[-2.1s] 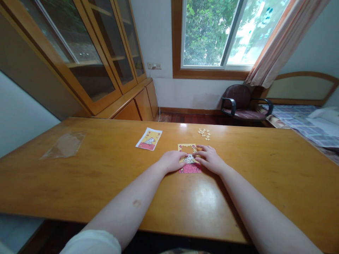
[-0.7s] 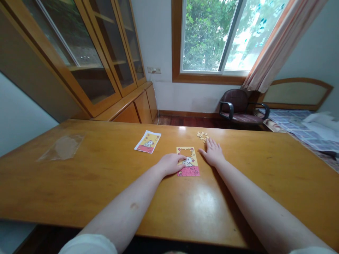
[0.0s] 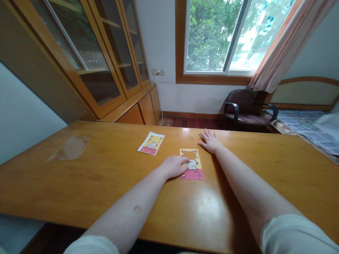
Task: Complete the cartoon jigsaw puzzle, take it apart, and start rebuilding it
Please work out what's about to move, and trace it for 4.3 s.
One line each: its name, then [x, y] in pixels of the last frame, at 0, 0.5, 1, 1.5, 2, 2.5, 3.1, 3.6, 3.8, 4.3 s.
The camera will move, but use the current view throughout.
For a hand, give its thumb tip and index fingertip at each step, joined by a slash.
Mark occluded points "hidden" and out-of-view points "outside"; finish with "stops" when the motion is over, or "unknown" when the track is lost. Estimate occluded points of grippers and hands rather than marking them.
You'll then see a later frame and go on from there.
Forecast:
bunch of loose yellow puzzle pieces: hidden hidden [210, 155] [214, 158] [214, 158] [214, 158] [213, 158] [215, 158] [212, 157] [224, 159]
right hand: [198, 142]/[201, 132] [204, 154]/[201, 145] [212, 159]/[209, 146] [217, 163]/[221, 153] [218, 174]/[219, 162] [216, 178]/[220, 168] [214, 167]/[216, 158] [216, 165]/[223, 157] [212, 165]/[216, 154] [202, 171]/[204, 155]

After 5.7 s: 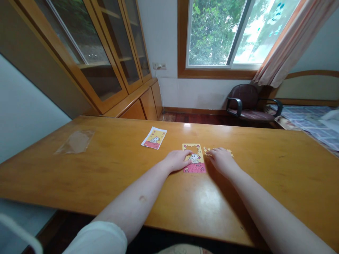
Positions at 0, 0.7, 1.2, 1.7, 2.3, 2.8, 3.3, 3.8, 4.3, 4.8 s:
yellow jigsaw piece: [208, 153] [205, 154] [204, 155] [200, 158] [200, 161] [199, 159] [197, 156] [196, 154] stops
right hand: [209, 155]/[206, 155] [208, 156]/[204, 157] [207, 157]/[203, 157] [203, 159]/[200, 160] [201, 163]/[201, 166] [200, 162]/[200, 162] [197, 161]/[197, 158] [196, 160]/[196, 156] stops

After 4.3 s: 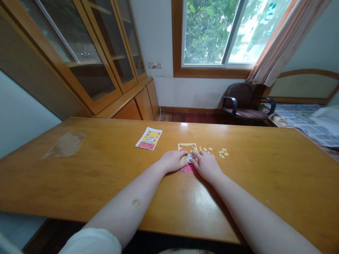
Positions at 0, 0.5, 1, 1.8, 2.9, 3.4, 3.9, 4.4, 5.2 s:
yellow jigsaw piece: hidden [201, 148] [201, 148] [202, 151] [193, 160] [193, 159] [191, 156] [189, 154] [189, 152]
right hand: [191, 159]/[192, 154] [191, 160]/[193, 154] [207, 149]/[207, 146] [204, 152]/[202, 151] [194, 161]/[194, 161] [193, 162]/[193, 165] [192, 162]/[191, 159] [190, 164]/[190, 156] [190, 164]/[189, 153]

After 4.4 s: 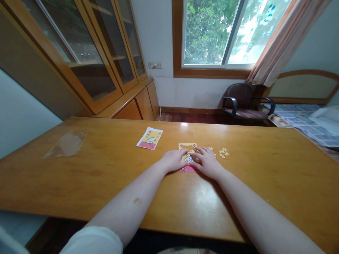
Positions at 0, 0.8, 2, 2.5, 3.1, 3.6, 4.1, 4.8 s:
yellow jigsaw piece: hidden hidden hidden [211, 157] [211, 157] [208, 157] [206, 159] [196, 156]
right hand: [191, 163]/[190, 155] [191, 164]/[190, 153] [190, 164]/[191, 151] [218, 156]/[214, 157] [218, 155]/[214, 154] [211, 159]/[210, 160] [208, 162]/[207, 161] [196, 159]/[195, 156]

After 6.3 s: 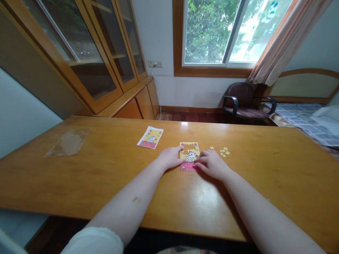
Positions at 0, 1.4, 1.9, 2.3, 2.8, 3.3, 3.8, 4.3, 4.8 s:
yellow jigsaw piece: [194, 162] [189, 153] [188, 154] [188, 152] [188, 152] [188, 152] [187, 153] hidden hidden
left hand: [185, 161]/[183, 150] [183, 157]/[185, 157] [182, 155]/[184, 155] [182, 155]/[184, 155] [182, 155]/[184, 155] [181, 155]/[185, 153] [182, 155]/[185, 154] [185, 157]/[186, 152] [185, 158]/[183, 149]
right hand: [195, 164]/[194, 163] [191, 168]/[190, 155] [190, 168]/[189, 155] [190, 167]/[189, 154] [189, 167]/[189, 154] [189, 167]/[189, 153] [189, 167]/[188, 153] [200, 153]/[204, 144] [216, 151]/[213, 147]

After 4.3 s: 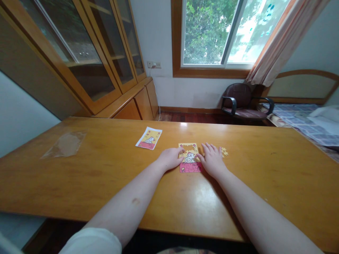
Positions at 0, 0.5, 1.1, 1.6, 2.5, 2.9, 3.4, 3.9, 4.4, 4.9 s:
yellow jigsaw piece: [210, 148] [210, 148] [210, 148] [210, 148] [210, 148] [210, 149] [210, 152] [193, 161] [209, 158] [208, 156]
right hand: [198, 154]/[202, 145] [214, 152]/[211, 147] [217, 155]/[213, 154] [212, 156]/[213, 157] [205, 156]/[208, 157] [216, 150]/[211, 146] [211, 152]/[212, 152] [193, 162]/[193, 162] [212, 158]/[213, 160] [211, 157]/[211, 157]

